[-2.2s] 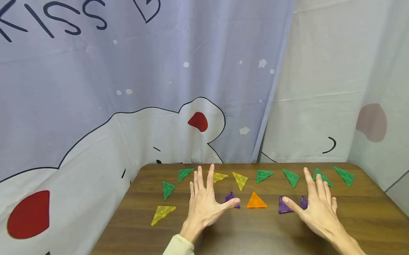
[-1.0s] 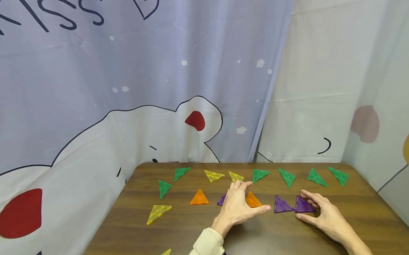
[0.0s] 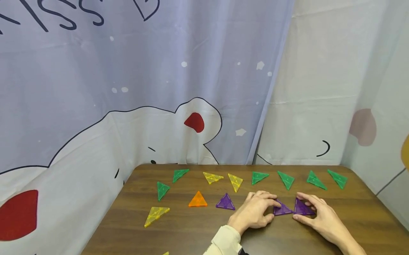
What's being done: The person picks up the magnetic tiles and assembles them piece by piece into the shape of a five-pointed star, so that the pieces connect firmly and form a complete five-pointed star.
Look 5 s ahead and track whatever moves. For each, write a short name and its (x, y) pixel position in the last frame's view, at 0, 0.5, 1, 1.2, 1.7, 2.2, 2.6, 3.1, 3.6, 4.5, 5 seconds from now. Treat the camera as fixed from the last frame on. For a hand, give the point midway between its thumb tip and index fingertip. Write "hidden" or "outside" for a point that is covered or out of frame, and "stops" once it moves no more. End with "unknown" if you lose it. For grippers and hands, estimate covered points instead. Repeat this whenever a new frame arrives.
purple triangular magnetic tile: (302, 208) (301, 208) (300, 209) (299, 208) (297, 210) (297, 210) (297, 209) (295, 209) (296, 208) (293, 209) (291, 210)
orange triangular magnetic tile: (254, 204) (254, 204) (254, 204) (254, 204) (254, 204) (254, 204) (254, 204) (254, 204) (255, 206) (268, 212) (271, 213)
left hand: (274, 209) (273, 210) (274, 209) (275, 210) (275, 210) (273, 207) (258, 190) (246, 197) (250, 201) (263, 208) (265, 208)
right hand: (290, 204) (287, 203) (287, 205) (285, 206) (283, 206) (283, 205) (283, 204) (281, 203) (281, 203) (279, 204) (277, 205)

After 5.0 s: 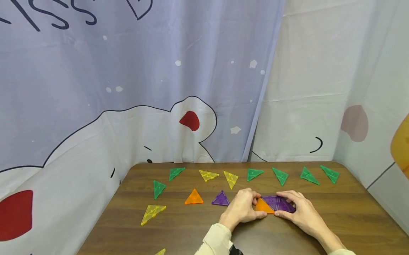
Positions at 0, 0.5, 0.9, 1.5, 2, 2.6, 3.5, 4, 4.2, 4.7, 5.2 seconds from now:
purple triangular magnetic tile: (221, 200) (221, 200) (221, 200) (221, 200) (222, 202) (224, 206) (240, 226) (245, 227) (250, 230) (271, 235) (284, 232)
left hand: (260, 204) (260, 204) (261, 204) (227, 187) (217, 196) (218, 200) (230, 223) (236, 221) (240, 224) (260, 228) (275, 226)

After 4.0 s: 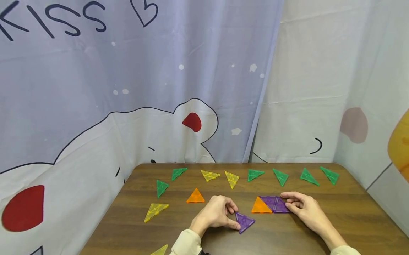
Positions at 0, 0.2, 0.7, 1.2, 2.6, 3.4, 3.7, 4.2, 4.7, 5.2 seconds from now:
purple triangular magnetic tile: (243, 222) (248, 224) (268, 228) (281, 227) (289, 221) stops
left hand: (236, 219) (240, 222) (259, 227) (275, 225) (283, 221) (256, 197) (220, 187) (198, 194) (200, 196) (192, 194)

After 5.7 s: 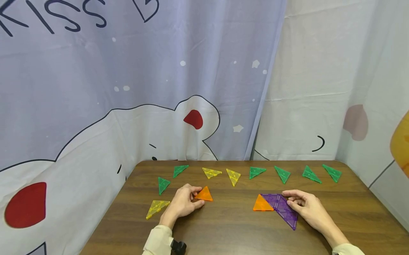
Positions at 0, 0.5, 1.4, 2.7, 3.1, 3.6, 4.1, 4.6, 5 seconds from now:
orange triangular magnetic tile: (204, 195) (206, 195) (212, 202) (236, 213) (239, 213) (239, 215) (253, 216) (256, 216) (256, 216)
left hand: (201, 194) (199, 190) (208, 201) (231, 212) (234, 212) (234, 214) (245, 214) (250, 215) (251, 213)
right hand: (280, 196) (280, 196) (277, 202) (272, 201) stops

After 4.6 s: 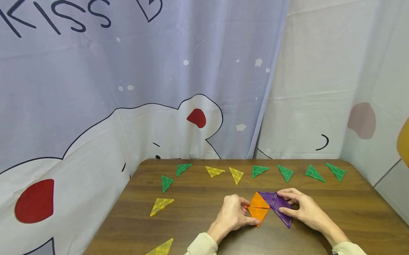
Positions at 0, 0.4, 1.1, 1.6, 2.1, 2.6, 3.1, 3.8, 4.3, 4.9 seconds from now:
left hand: (252, 213) (254, 211) (253, 207) (253, 208) (253, 208) (253, 208) (253, 208) (253, 208) (255, 201) (271, 177)
right hand: (274, 199) (274, 199) (274, 200) (274, 200) (275, 199) (292, 188) (328, 178) (344, 173) stops

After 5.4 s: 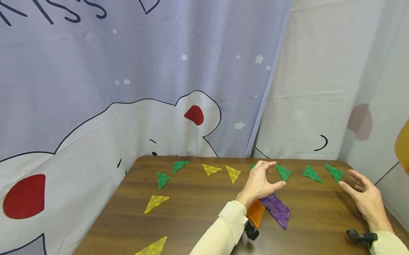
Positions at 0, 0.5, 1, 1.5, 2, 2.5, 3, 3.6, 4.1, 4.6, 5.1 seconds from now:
green triangular magnetic tile: (335, 172) (335, 172) (335, 172) (335, 172) (335, 172) (335, 172) (335, 172) (335, 173) (332, 174) (326, 176) (323, 174)
green triangular magnetic tile: (311, 174) (311, 174) (311, 174) (311, 174) (311, 174) (311, 174) (311, 174) (311, 174) (313, 174) (314, 175) (318, 179)
left hand: (277, 172) (285, 168) (295, 174) (301, 177) (308, 177) (310, 177) (315, 179) (310, 178) stops
right hand: (340, 175) (342, 174) (345, 174) (347, 175) (346, 175) (343, 174) (341, 173) (335, 175) (330, 179) (324, 182) (322, 182)

